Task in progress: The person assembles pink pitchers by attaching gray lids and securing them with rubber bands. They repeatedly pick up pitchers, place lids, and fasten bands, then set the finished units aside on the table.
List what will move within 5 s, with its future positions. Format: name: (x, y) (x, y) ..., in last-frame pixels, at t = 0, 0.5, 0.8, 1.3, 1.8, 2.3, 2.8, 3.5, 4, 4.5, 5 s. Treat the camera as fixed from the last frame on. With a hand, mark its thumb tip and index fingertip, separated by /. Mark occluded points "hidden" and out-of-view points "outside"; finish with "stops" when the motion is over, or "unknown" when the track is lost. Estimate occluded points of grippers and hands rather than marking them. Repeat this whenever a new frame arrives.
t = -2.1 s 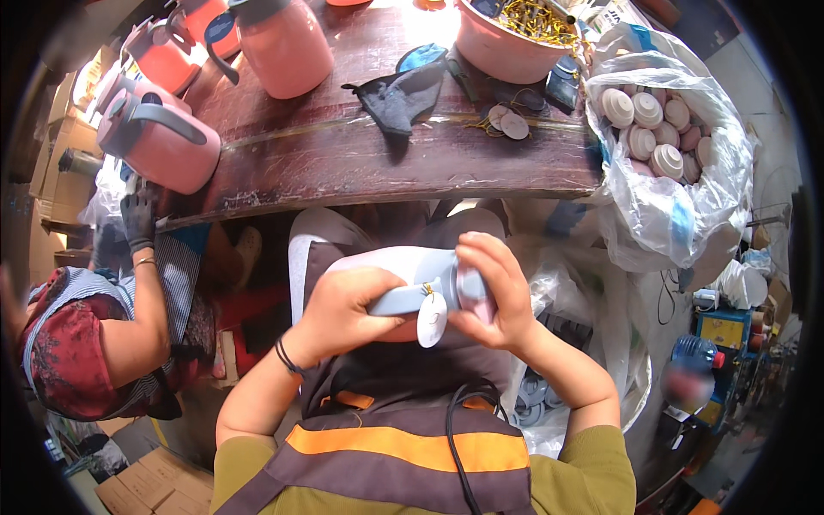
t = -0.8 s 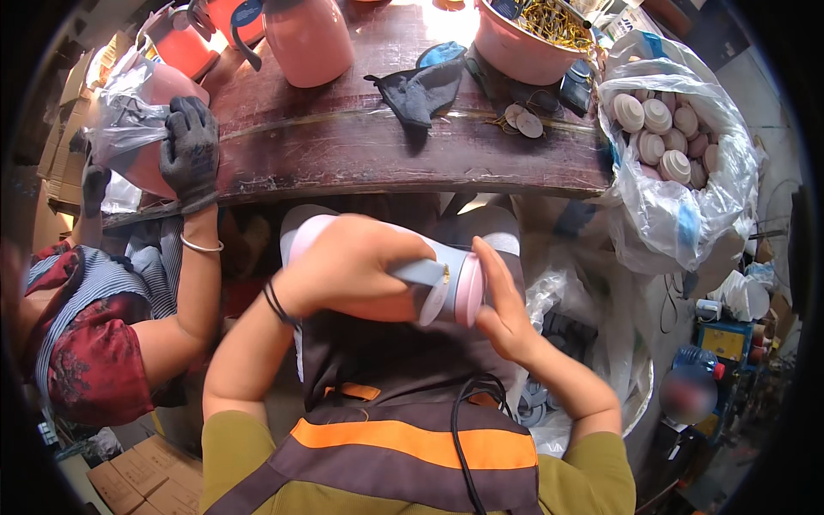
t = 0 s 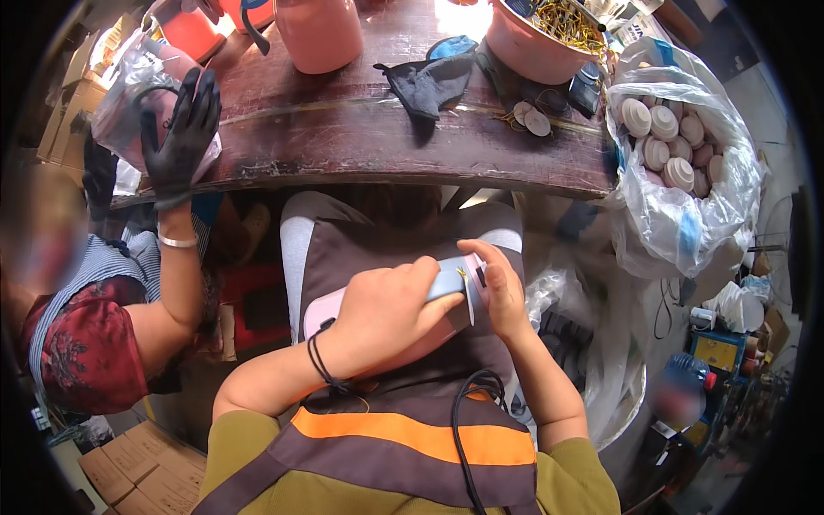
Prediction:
pink pitcher with gray handle: (386, 322) (234, 92) (265, 96) (228, 83) (196, 34) (227, 52) stops
pink pitcher with gray handle: (318, 28) (318, 28) (318, 28) (318, 28) (318, 28) (387, 29) (292, 100) (434, 241) (421, 240) (412, 266) (461, 193)
gray round pitcher base: hidden hidden hidden hidden hidden hidden hidden (571, 283) (523, 241) (518, 290) (519, 296)
pink round pitcher lid: (476, 283) (241, 11) (341, 58) (213, 27) (179, 16) hidden hidden hidden hidden hidden hidden
left hand: (451, 303)/(429, 280) (217, 109)/(206, 119) (288, 150)/(256, 145) (191, 107)/(184, 122) (242, 39)/(220, 7) (332, 2)/outside (226, 23)/(229, 34) (346, 202)/(379, 208) (311, 225)/(336, 204) (292, 226)/(336, 192) (372, 211)/(383, 184)
right hand: (489, 264)/(463, 242) (484, 265)/(482, 241) (413, 219)/(426, 132) (367, 185)/(401, 110) (535, 271)/(542, 254) (551, 326)/(555, 318) (523, 332)/(533, 331) (566, 307)/(575, 293) (524, 298)/(513, 268) (508, 275)/(494, 254) (499, 283)/(536, 261)

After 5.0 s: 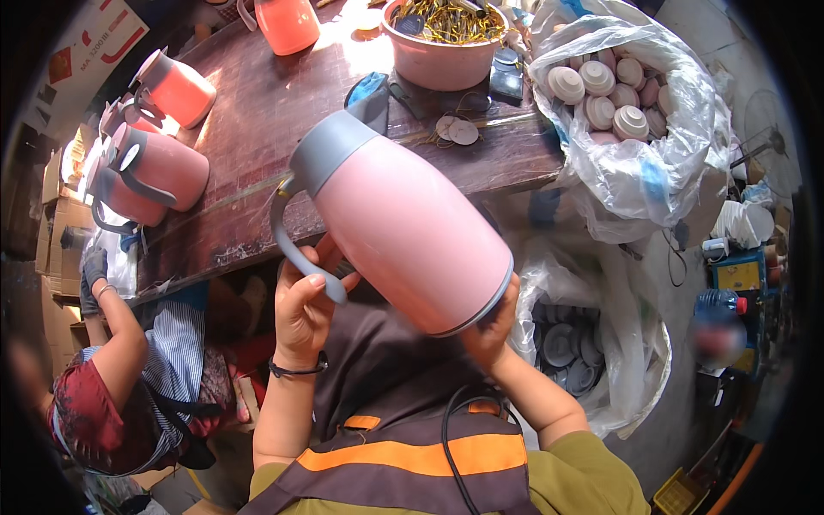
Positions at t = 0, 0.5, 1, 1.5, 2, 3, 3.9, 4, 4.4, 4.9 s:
pink pitcher with gray handle: (402, 229) (376, 233) (360, 224) (365, 233) (385, 261) (390, 337) (375, 324) (365, 328) (368, 335) (370, 358)
gray round pitcher base: (482, 309) (496, 272) (452, 234) (478, 237) (475, 245) (385, 279) (358, 275) (345, 282) (356, 283) (346, 304)
left hand: (314, 277)/(319, 250) (295, 270)/(303, 277) (305, 273)/(308, 275) (322, 287)/(330, 298) (304, 276)/(289, 244) (311, 267)/(342, 257) (316, 280)/(337, 283) (295, 275)/(328, 285) (299, 272)/(319, 273) (283, 264)/(322, 294)
right hand: (459, 303)/(487, 272) (461, 265)/(477, 230) (490, 198)/(478, 182) (466, 209)/(434, 196) (462, 215)/(433, 220) (452, 252)/(417, 247) (456, 235)/(430, 224) (480, 219)/(446, 210) (410, 246)/(378, 252) (402, 345)/(418, 288)

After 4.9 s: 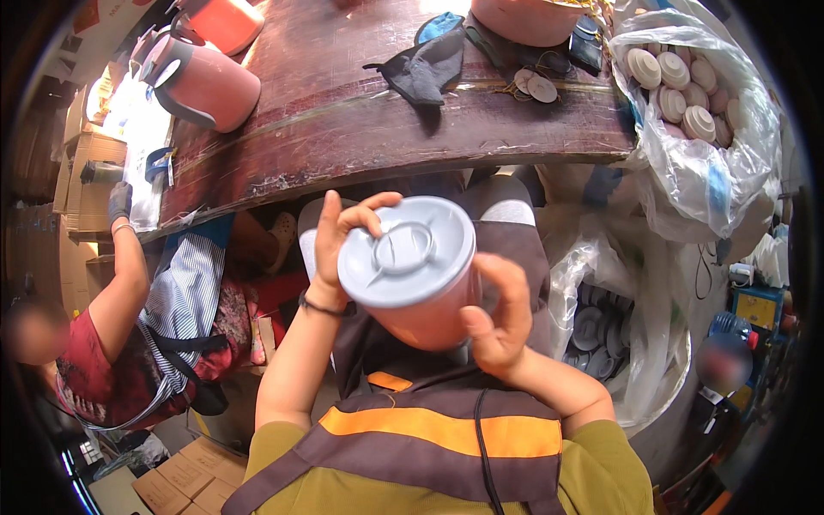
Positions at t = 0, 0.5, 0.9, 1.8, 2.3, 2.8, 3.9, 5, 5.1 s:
pink pitcher with gray handle: (418, 313) (415, 285) (412, 300) (443, 292) (433, 301) (439, 295) (485, 271) (453, 236) (452, 240)
gray round pitcher base: (406, 250) (388, 235) (404, 242) (443, 232) (434, 242) (443, 237) (548, 207) hidden hidden
left hand: (335, 197)/(376, 236) (325, 225)/(352, 211) (354, 229)/(374, 203) (394, 197)/(417, 222) (390, 193)/(419, 197) (381, 218)/(404, 224) (402, 306)/(389, 280) (369, 283)/(380, 269) (372, 292)/(377, 267)
right hand: (463, 304)/(491, 243) (461, 287)/(457, 245) (477, 209)/(447, 192) (496, 197)/(466, 196) (503, 213)/(477, 195) (501, 211)/(473, 196) (573, 239)/(553, 232) (587, 219)/(591, 196) (632, 151)/(642, 132)

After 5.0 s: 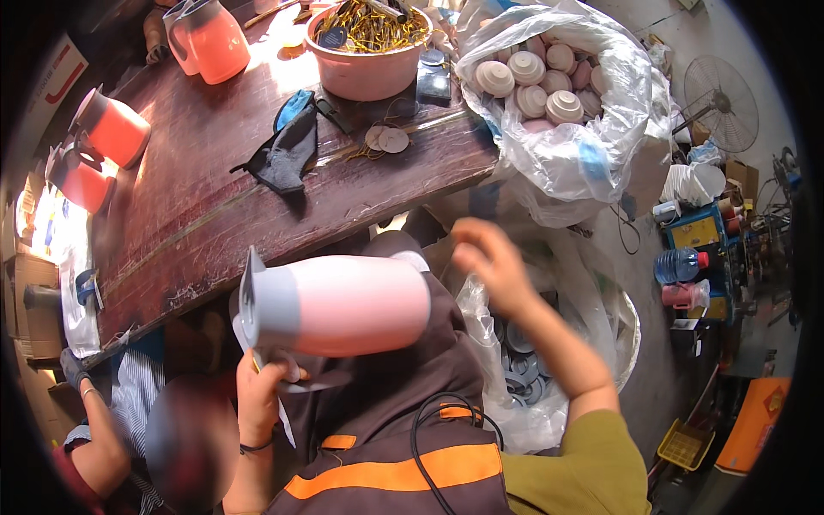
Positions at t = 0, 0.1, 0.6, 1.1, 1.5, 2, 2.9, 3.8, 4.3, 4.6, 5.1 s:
pink pitcher with gray handle: (341, 305) (337, 310) (336, 322) (332, 328) (313, 342) (319, 340) (321, 337) (301, 369) (150, 215) (94, 209) (94, 209)
pink round pitcher lid: (564, 108) (564, 108) (542, 103) (396, 308) (395, 330) (408, 311) (396, 289) (347, 291) (94, 187) (78, 180) hidden
left hand: (282, 366)/(288, 351) (284, 373)/(281, 351) (324, 344)/(307, 316) (345, 351)/(340, 331) (350, 364)/(342, 340) (367, 357)/(359, 343) (384, 351)/(368, 340) (303, 370)/(290, 336) (118, 252)/(117, 260) (174, 256)/(161, 254) (205, 71)/(196, 39)
right hand: (461, 247)/(462, 224) (492, 166)/(500, 144) (531, 121)/(547, 94) (396, 330)/(392, 271) (408, 357)/(376, 311) (400, 304)/(398, 265) (385, 270)/(381, 253) (374, 295)/(356, 243) (404, 290)/(396, 276) (414, 282)/(407, 278) (419, 277)/(414, 275)

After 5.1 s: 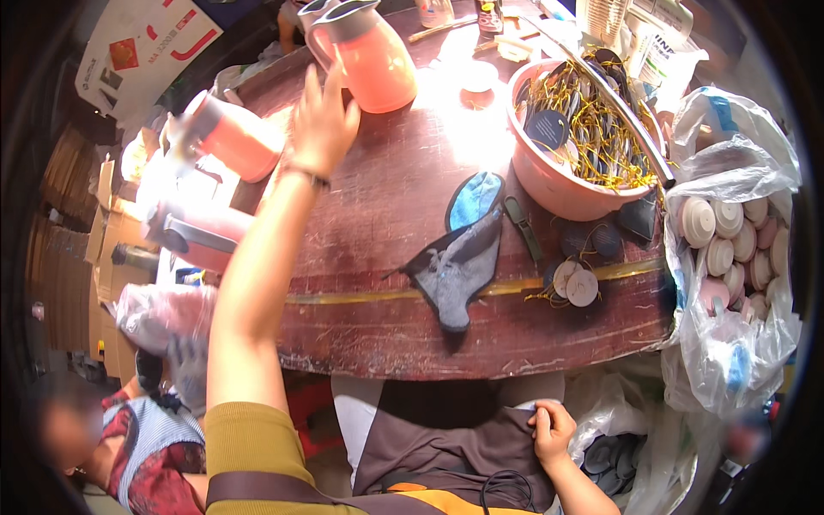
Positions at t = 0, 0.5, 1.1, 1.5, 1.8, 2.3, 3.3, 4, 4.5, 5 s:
pink pitcher with gray handle: (373, 62) (360, 83) (282, 360) (405, 434) (416, 422) (429, 418) (444, 411) (438, 425) (441, 446) (437, 422)
gray round pitcher base: hidden hidden hidden hidden hidden (598, 466) (548, 439) (530, 436) (527, 453) (524, 470)
left hand: (353, 105)/(338, 62) (301, 46)/(305, 76) (171, 346)/(195, 315) (333, 424)/(360, 404) (330, 410)/(359, 407) (341, 406)/(371, 401) (339, 426)/(367, 415) (339, 484)/(355, 455) (353, 512)/(369, 473) (331, 466)/(359, 417)
right hand: (540, 411)/(537, 407) (544, 410)/(540, 405) (614, 433)/(610, 429) (589, 412)/(598, 405) (583, 404)/(592, 392) (615, 458)/(626, 446) (552, 482)/(558, 454) (532, 457)/(519, 434) (517, 454)/(507, 439) (505, 485)/(515, 472)

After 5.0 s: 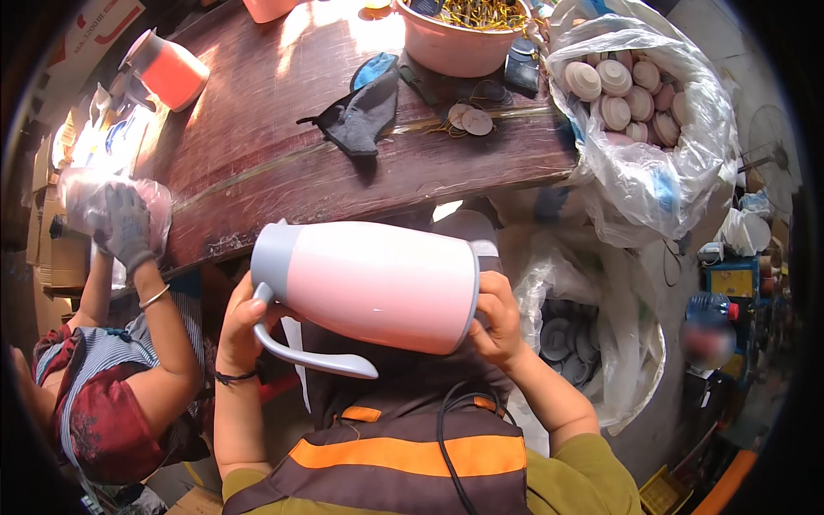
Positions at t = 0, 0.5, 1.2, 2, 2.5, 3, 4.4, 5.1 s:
pink pitcher with gray handle: (369, 283) (389, 285) (393, 284) (381, 307) (386, 308) (377, 306) (362, 368) (366, 280)
gray round pitcher base: (471, 296) (502, 285) hidden hidden hidden hidden hidden hidden
pink round pitcher lid: (582, 80) (582, 80) (575, 76) (450, 296) (475, 274) (466, 278) (391, 281) (353, 204)
left hand: (260, 302)/(287, 264) (285, 339)/(299, 294) (336, 316)/(337, 279) (402, 339)/(397, 321) (436, 354)/(437, 329) (437, 346)/(434, 331) (372, 339)/(360, 336) (353, 266)/(380, 269)
right hand: (458, 322)/(463, 299) (456, 269)/(439, 266) (560, 83)/(588, 66) (438, 338)/(426, 253) (459, 299)/(476, 234) (450, 260)/(452, 237) (399, 289)/(380, 262) (497, 99)/(504, 97)

